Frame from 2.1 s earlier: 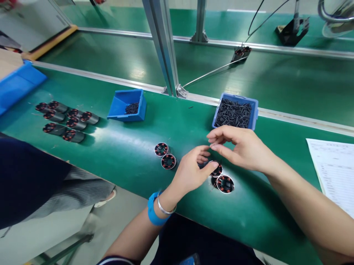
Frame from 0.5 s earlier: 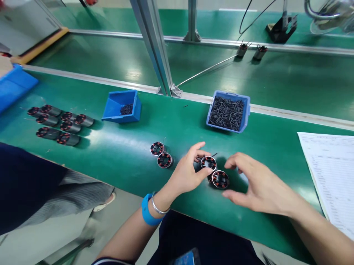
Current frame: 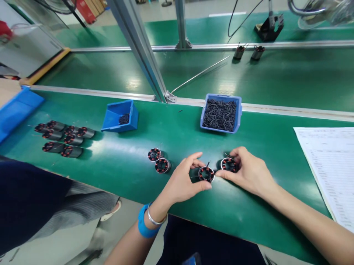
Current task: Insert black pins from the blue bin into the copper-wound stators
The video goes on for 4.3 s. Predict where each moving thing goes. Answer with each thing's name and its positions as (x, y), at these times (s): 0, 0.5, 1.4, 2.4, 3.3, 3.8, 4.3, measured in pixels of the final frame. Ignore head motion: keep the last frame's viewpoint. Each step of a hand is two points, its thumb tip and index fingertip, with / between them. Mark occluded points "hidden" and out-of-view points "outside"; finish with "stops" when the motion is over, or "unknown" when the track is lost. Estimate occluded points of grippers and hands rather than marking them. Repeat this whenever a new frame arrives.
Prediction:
copper-wound stator: (228, 165) (209, 158) stops
left hand: (210, 186)/(201, 153) (216, 163)/(213, 149) (218, 151)/(216, 150) (218, 149)/(217, 150) (214, 144)/(211, 147) (214, 146)/(210, 146) (209, 149)/(208, 148)
right hand: (218, 171)/(231, 160) (209, 149)/(208, 153) (223, 108)/(221, 109) (219, 139)/(221, 143) (219, 139)/(214, 142) (215, 141)/(209, 143) (217, 116)/(216, 116)

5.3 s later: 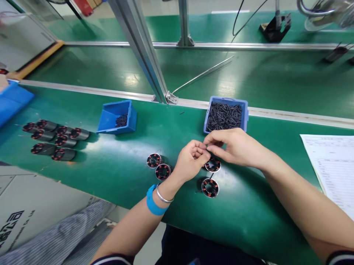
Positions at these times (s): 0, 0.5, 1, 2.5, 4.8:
copper-wound stator: (210, 188) (210, 188) (208, 190) (201, 64) (201, 64)
copper-wound stator: (212, 164) (212, 164) (212, 172) (209, 61) (209, 61)
left hand: (212, 155)/(206, 150) (194, 171)/(203, 151) (216, 207)/(216, 173) unknown
right hand: (209, 147)/(204, 148) (217, 151)/(210, 149) (217, 181)/(207, 158) (200, 175)/(197, 168) unknown

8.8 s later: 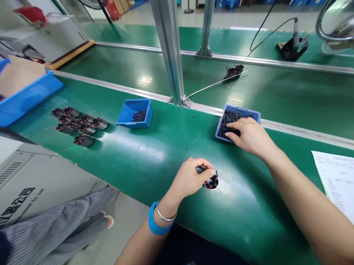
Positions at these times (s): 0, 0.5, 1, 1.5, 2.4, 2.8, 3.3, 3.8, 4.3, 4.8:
left hand: (213, 170)/(214, 173) (213, 168)/(214, 171) (213, 168)/(214, 172) (211, 167)/(212, 166) (206, 172)/(205, 163) (206, 172)/(205, 163) (204, 177)/(201, 162) (194, 171)/(198, 169) (200, 170)/(202, 167) (201, 170)/(203, 169)
right hand: (228, 132)/(227, 126) (232, 135)/(227, 135) (216, 159)/(206, 163) (219, 161)/(224, 169) (210, 163)/(206, 166) (209, 165)/(206, 167) (207, 170)/(207, 171) (229, 127)/(228, 125) (217, 144)/(215, 144) (206, 161)/(204, 165)

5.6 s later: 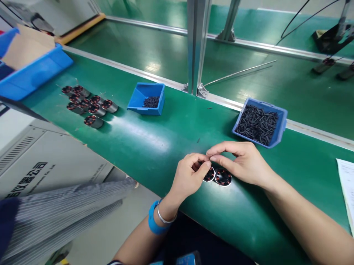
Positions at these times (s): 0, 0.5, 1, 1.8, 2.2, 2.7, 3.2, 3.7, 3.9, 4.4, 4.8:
black pin: hidden hidden hidden hidden (216, 138) (229, 139) (249, 140) (336, 110) (274, 136) (204, 160) (202, 161)
left hand: (209, 162)/(210, 164) (209, 163)/(208, 162) (200, 166)/(202, 167) (201, 162)/(202, 162) (200, 162)/(201, 161) (187, 154)/(191, 147) (208, 114)/(209, 112) (238, 105)/(241, 105) (250, 112)/(251, 115) (201, 164)/(202, 164) (200, 165)/(201, 162)
right hand: (213, 157)/(208, 157) (211, 158)/(205, 159) (249, 124)/(248, 119) (258, 120)/(256, 117) (218, 140)/(213, 143) (201, 159)/(199, 161) (255, 144)/(255, 146) (339, 118)/(344, 114) (282, 141)/(276, 138) (210, 156)/(199, 149) (205, 159)/(194, 151)

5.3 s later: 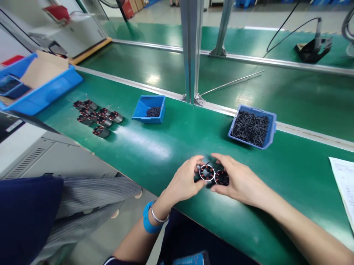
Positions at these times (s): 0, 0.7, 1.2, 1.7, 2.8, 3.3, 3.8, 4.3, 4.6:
copper-wound stator: (206, 173) hidden hidden (232, 74) stops
copper-wound stator: (222, 177) hidden hidden (236, 75) stops
small blue bin of black pins: (149, 109) (149, 109) (149, 109) (149, 109) (179, 126) (183, 121) stops
copper-wound stator: (115, 117) (115, 117) (116, 118) (139, 144) (203, 196) (170, 170) (195, 156) (200, 161) (200, 161)
copper-wound stator: (105, 113) (105, 113) (104, 114) (131, 133) (208, 172) (171, 149) (159, 159) stops
copper-wound stator: (85, 120) (85, 120) (102, 127) (120, 135) (196, 164) (159, 147) stops
left hand: (204, 182)/(203, 158) (167, 163)/(163, 147) (125, 121)/(117, 114) (145, 147)/(140, 138) (204, 203)/(206, 187) (178, 176)/(179, 154) (206, 178)/(205, 155) (205, 180)/(198, 157) (208, 197)/(211, 183)

